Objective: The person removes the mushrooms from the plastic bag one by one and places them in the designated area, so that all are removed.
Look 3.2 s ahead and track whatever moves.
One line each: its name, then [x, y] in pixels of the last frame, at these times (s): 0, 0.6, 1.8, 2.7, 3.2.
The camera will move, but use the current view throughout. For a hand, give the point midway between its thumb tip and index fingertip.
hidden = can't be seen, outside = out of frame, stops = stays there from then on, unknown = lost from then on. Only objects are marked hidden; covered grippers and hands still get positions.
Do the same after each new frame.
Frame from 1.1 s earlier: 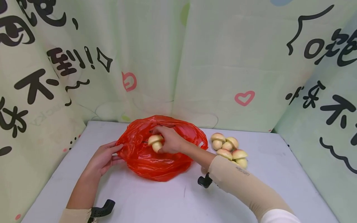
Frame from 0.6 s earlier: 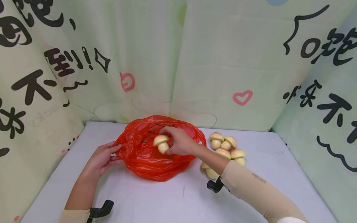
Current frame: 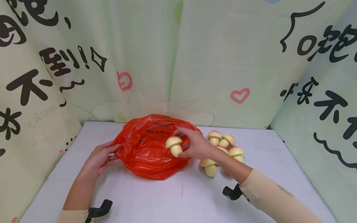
cream toy mushroom with reddish cap: [175, 146] [191, 157] [202, 179] stops
right hand: [180, 145] [197, 156] [205, 178] [208, 180] [208, 180]

